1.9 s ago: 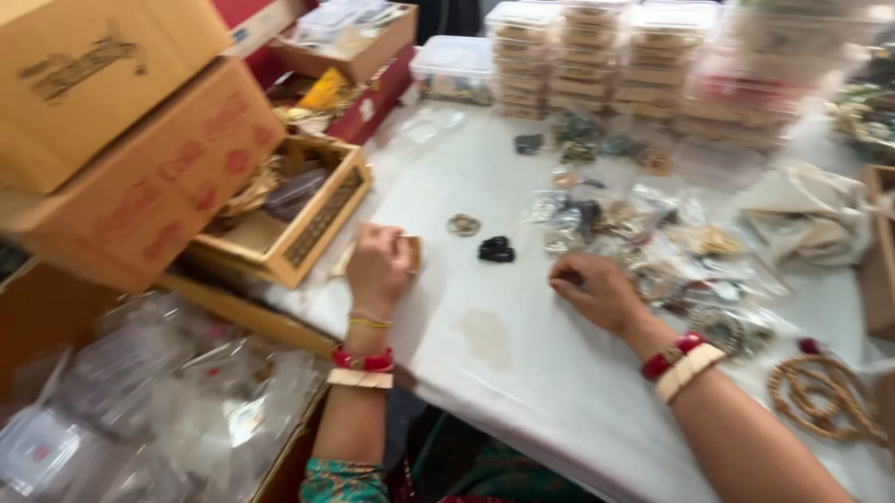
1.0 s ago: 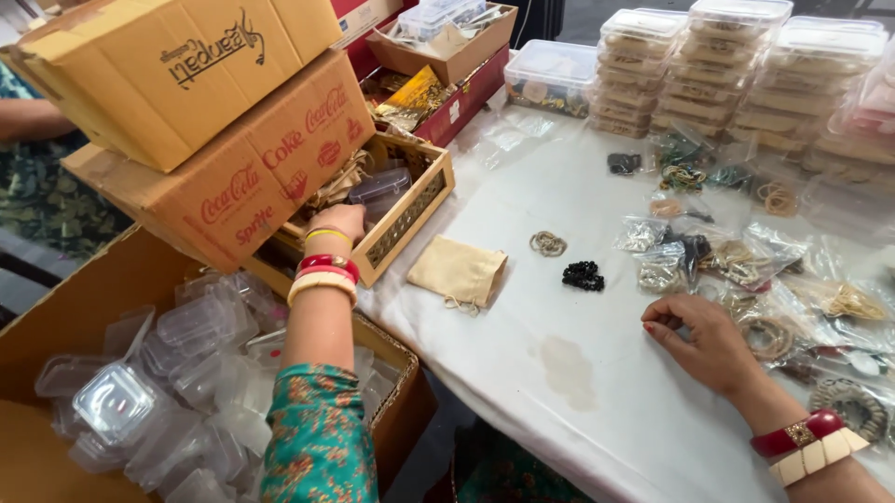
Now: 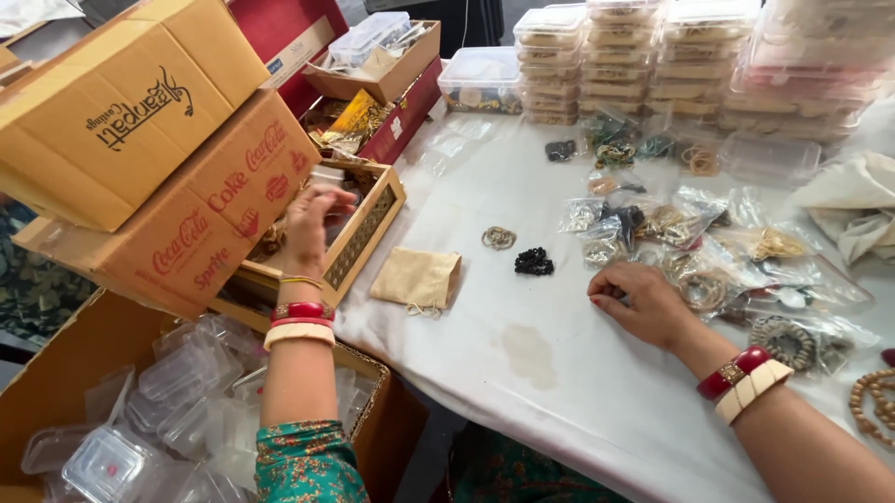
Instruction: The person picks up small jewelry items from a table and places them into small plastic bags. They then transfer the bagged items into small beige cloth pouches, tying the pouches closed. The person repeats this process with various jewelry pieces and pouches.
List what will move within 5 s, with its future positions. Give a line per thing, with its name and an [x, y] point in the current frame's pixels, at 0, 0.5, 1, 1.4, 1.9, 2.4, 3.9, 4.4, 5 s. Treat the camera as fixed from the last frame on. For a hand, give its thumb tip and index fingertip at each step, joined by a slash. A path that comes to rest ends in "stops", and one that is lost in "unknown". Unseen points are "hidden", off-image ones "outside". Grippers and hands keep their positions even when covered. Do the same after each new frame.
small clear zip bag: hidden hidden hidden hidden hidden hidden [455, 202] [608, 249] [606, 255]
clear lilac plastic container: [336, 211] [336, 211] [336, 211] [322, 191] [308, 188] hidden [314, 250] stops
left hand: [325, 192]/[338, 195] [303, 191]/[298, 197] [347, 231]/[356, 227] [330, 211]/[335, 190] [314, 201]/[303, 187] [353, 231]/[358, 222] [450, 172]/[451, 178] [598, 262]/[607, 237] [604, 269]/[598, 265]
right hand: [595, 298]/[597, 292] [596, 297]/[600, 293] [598, 303]/[602, 298] [598, 303]/[600, 297] [601, 302]/[603, 295] [601, 305]/[605, 299] [598, 298]/[600, 294] [629, 254]/[623, 249] [626, 254]/[622, 247]

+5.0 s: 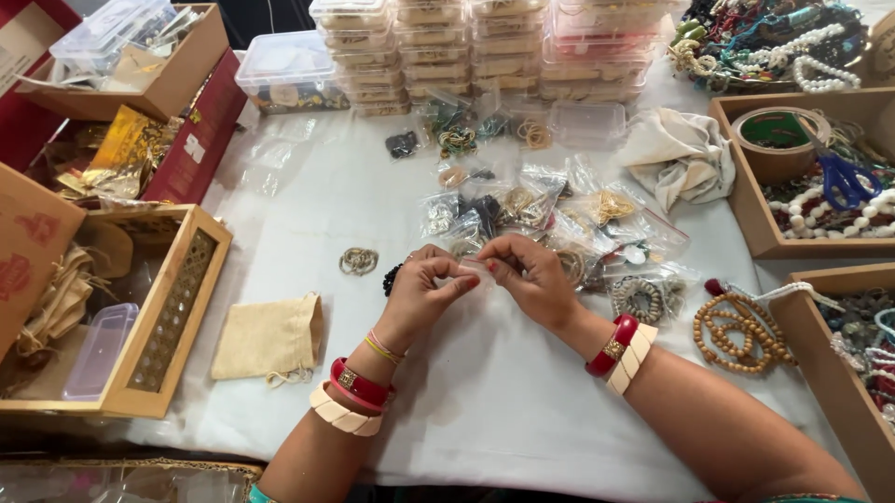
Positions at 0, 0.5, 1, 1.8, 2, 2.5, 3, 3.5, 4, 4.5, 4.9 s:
coiled silver bead strand: [358, 261] [358, 261] [358, 261] [358, 261] [358, 261] [376, 266] [399, 271] [428, 279] [432, 270] [431, 263] [424, 271]
small clear zip bag: [471, 268] [470, 287] [463, 280] [443, 290] [408, 267] [330, 241] [330, 238] [435, 274] [430, 272] [429, 266] [424, 272]
left hand: [473, 283]/[467, 279] [482, 300]/[455, 288] [474, 300]/[473, 278] [473, 291]/[452, 283] [426, 260]/[410, 258] [334, 221]/[322, 227] [341, 222]/[326, 227] [463, 285]/[448, 271] [455, 278]/[452, 265] stops
right hand: [490, 263]/[484, 257] [480, 289]/[481, 280] [473, 306]/[466, 297] [459, 316]/[441, 297] [464, 306]/[453, 280] [377, 282]/[366, 268] [377, 278]/[361, 280] [448, 264]/[430, 259] [446, 278]/[432, 267] [448, 267]/[445, 252] [445, 269]/[435, 247]

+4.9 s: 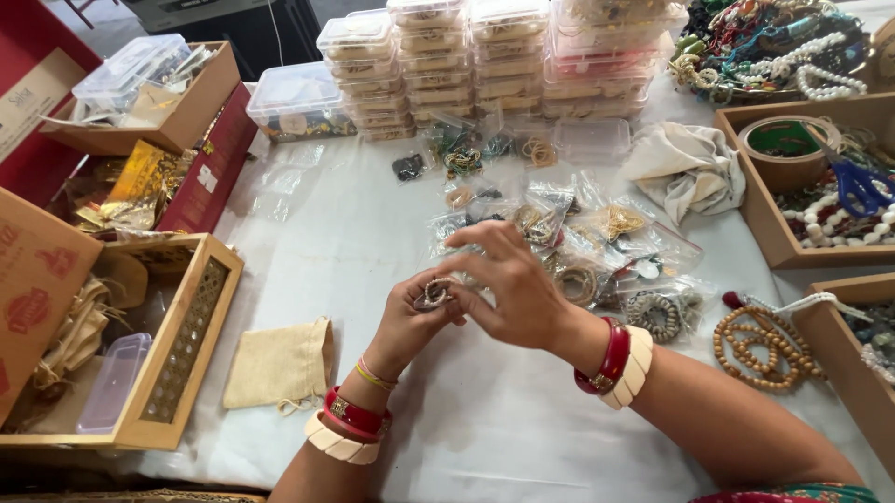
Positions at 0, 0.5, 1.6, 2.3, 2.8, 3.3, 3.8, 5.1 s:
coiled silver bead strand: [432, 295] [436, 305] [458, 299] [455, 304] [449, 304] [440, 305] [446, 301] [439, 292]
small clear zip bag: [432, 296] [433, 306] [453, 289] [454, 296] [452, 294] [444, 294] [449, 289] [449, 285]
left hand: [458, 301]/[462, 291] [471, 312]/[463, 300] [453, 293]/[461, 289] [437, 276]/[454, 270] [450, 291]/[457, 264] [439, 283]/[440, 280] [441, 279]/[441, 283] [459, 294]/[450, 283]
right hand: [452, 295]/[442, 274] [448, 300]/[445, 294] [468, 283]/[472, 269] [469, 288]/[468, 280] [459, 289]/[449, 275] [460, 287]/[467, 275] [461, 283]/[468, 276] [463, 273]/[467, 271]

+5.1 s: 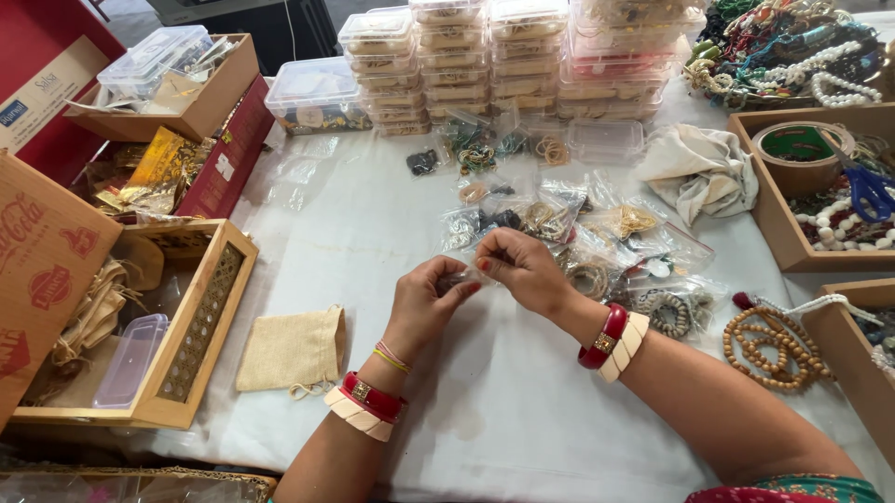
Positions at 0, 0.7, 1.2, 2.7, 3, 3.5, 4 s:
coiled silver bead strand: [454, 284] [485, 264] stops
small clear zip bag: [463, 278] [487, 259] stops
clear lilac plastic container: [131, 361] [131, 361] [131, 361] [118, 351] [129, 351] [134, 317] [141, 325]
left hand: [475, 286]/[466, 275] [423, 245]/[404, 227] [318, 253]/[299, 244] [170, 367]/[176, 350] [173, 382]/[183, 365] [207, 343]/[210, 296] [206, 317]/[210, 324]
right hand: [479, 265]/[483, 263] [531, 213]/[525, 199] [462, 329]/[449, 332] [473, 321]/[464, 322] [473, 321]/[463, 322] [477, 322]/[468, 323] [479, 316]/[468, 317]

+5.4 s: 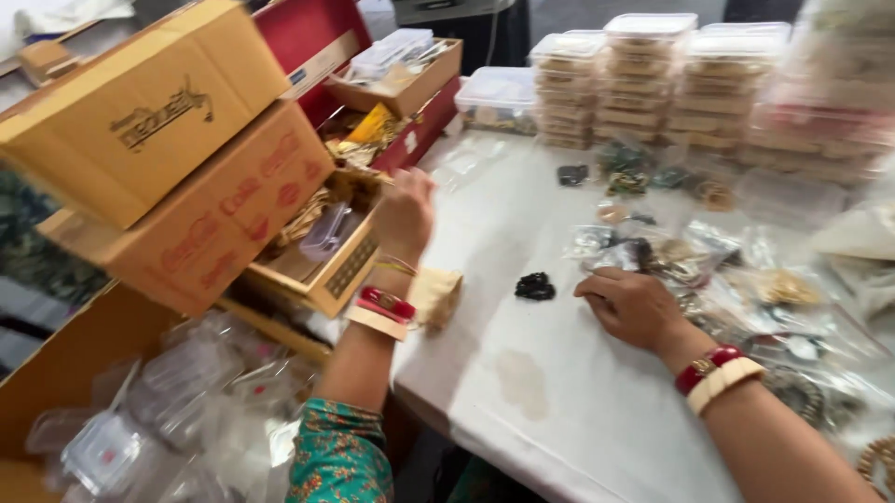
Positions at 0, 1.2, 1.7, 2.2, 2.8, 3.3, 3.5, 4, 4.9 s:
small clear zip bag: hidden hidden hidden hidden [314, 227] [498, 223] [573, 242] [581, 258] [570, 267]
left hand: [435, 181]/[422, 185] [301, 256]/[295, 255] [318, 268]/[316, 258] [314, 257]/[315, 259] [319, 224]/[317, 223] [497, 212]/[498, 197] [564, 246]/[569, 227] [574, 258]/[572, 255] [588, 292]/[566, 267]
right hand: [587, 297]/[579, 294] [591, 301]/[583, 296] [594, 302]/[587, 296] [591, 300]/[582, 294] [590, 297]/[584, 292] [586, 272]/[582, 264] [596, 259]/[595, 237] [597, 263]/[602, 238] [585, 279]/[576, 266]

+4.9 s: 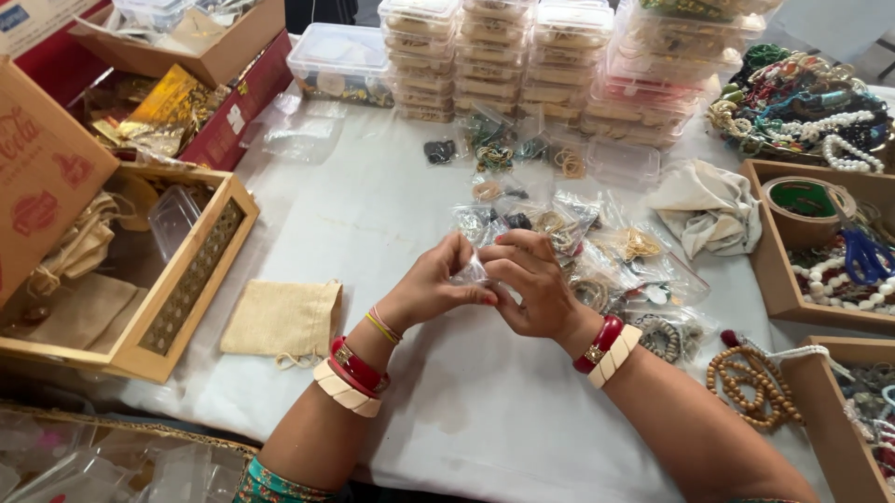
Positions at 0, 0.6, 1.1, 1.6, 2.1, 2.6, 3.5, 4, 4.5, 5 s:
black bead strand: [436, 295] [436, 295] [424, 309] [492, 261] [477, 284] [462, 306] [476, 290] [479, 287] [475, 286] [475, 266]
small clear zip bag: [473, 272] [426, 248] [408, 234] [444, 258] [451, 270] [459, 290] [476, 277] [479, 276] [475, 274] [476, 252]
left hand: [492, 295]/[464, 270] [451, 280]/[442, 218] [429, 251]/[400, 181] [460, 292]/[446, 208] [473, 303]/[466, 220] [458, 273]/[454, 212] [468, 256]/[466, 252] [471, 259]/[468, 251] [477, 268]/[468, 254] [471, 278]/[469, 267]
right hand: [493, 285]/[484, 273] [469, 272]/[465, 241] [429, 318]/[408, 303] [489, 275]/[473, 260] [475, 265]/[462, 249] [465, 280]/[477, 261] [488, 260]/[494, 257] [489, 256]/[494, 252] [487, 254]/[493, 250] [501, 235]/[500, 233]

